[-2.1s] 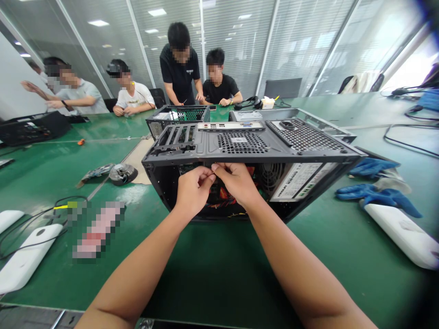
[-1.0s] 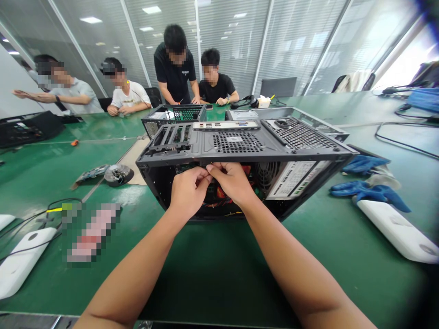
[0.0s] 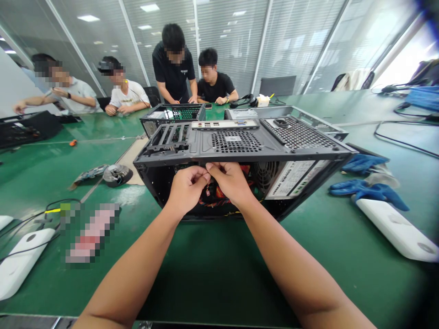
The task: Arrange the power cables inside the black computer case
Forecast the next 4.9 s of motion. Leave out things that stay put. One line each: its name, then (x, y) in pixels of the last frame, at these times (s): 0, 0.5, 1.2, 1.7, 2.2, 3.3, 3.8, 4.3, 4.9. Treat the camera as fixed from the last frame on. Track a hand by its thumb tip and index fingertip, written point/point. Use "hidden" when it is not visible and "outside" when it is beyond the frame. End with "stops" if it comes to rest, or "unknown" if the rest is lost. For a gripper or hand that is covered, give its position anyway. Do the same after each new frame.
yellow-black twisted power cable: (208, 177) (202, 173) (205, 180) (207, 179) (206, 179) (207, 180) (207, 174) (217, 174) (213, 174)
left hand: (209, 177)/(210, 180) (203, 176)/(203, 180) (209, 163)/(207, 162) (209, 160)/(208, 150) (208, 158)/(207, 148) (210, 154)/(209, 144) (206, 154)/(206, 153) (209, 158)/(203, 154) (209, 197)/(208, 198)
right hand: (208, 166)/(211, 175) (205, 167)/(201, 174) (206, 169)/(205, 176) (207, 171)/(205, 174) (207, 171)/(204, 173) (206, 171)/(207, 177) (204, 174)/(199, 176) (193, 224)/(198, 222) (212, 263)/(214, 264)

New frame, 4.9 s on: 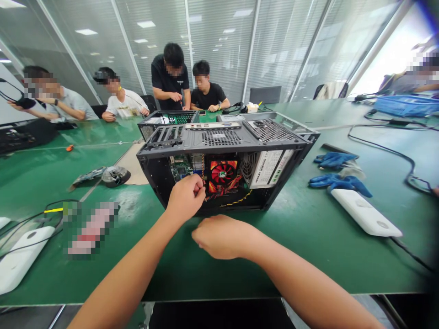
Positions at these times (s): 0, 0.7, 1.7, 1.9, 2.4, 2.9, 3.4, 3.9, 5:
yellow-black twisted power cable: (235, 202) (235, 202) (219, 198) (220, 194) (226, 195) (228, 194) (232, 197) stops
left hand: (202, 189)/(201, 189) (211, 207)/(206, 202) (211, 208)/(203, 198) (206, 204)/(205, 200) (207, 205)/(209, 202) (210, 203)/(207, 208) (216, 214)/(213, 212) (213, 211)/(213, 211) (217, 214)/(216, 213)
right hand: (205, 244)/(207, 246) (241, 200)/(241, 204) (237, 195)/(236, 199) (241, 193)/(239, 195) (219, 203)/(224, 212) (222, 197)/(223, 207) (220, 200)/(221, 213) (217, 207)/(223, 216) (222, 201)/(227, 217)

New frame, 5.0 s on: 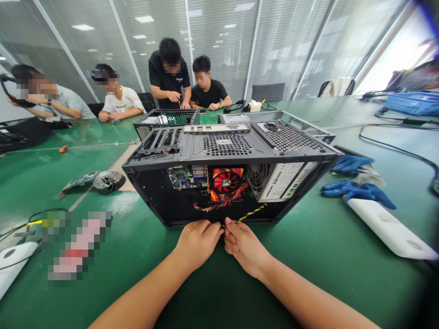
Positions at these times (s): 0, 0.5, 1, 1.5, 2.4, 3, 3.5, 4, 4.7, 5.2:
yellow-black twisted power cable: (243, 218) (240, 216) (239, 215) (240, 213) (241, 214) (241, 214) (240, 214) (239, 213) stops

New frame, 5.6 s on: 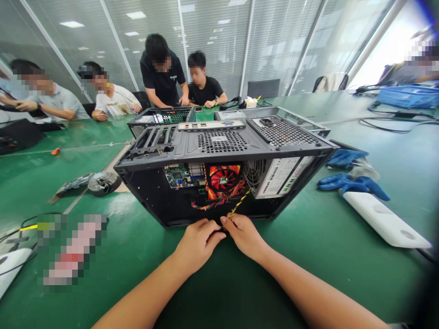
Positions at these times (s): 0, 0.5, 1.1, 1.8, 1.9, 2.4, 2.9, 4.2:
left hand: (222, 234)/(219, 235) (218, 224)/(216, 230) (218, 232)/(219, 230) (219, 229)/(218, 226) (219, 231)/(218, 228) (218, 227)/(218, 229) (217, 225)/(220, 231) (215, 229)/(216, 224)

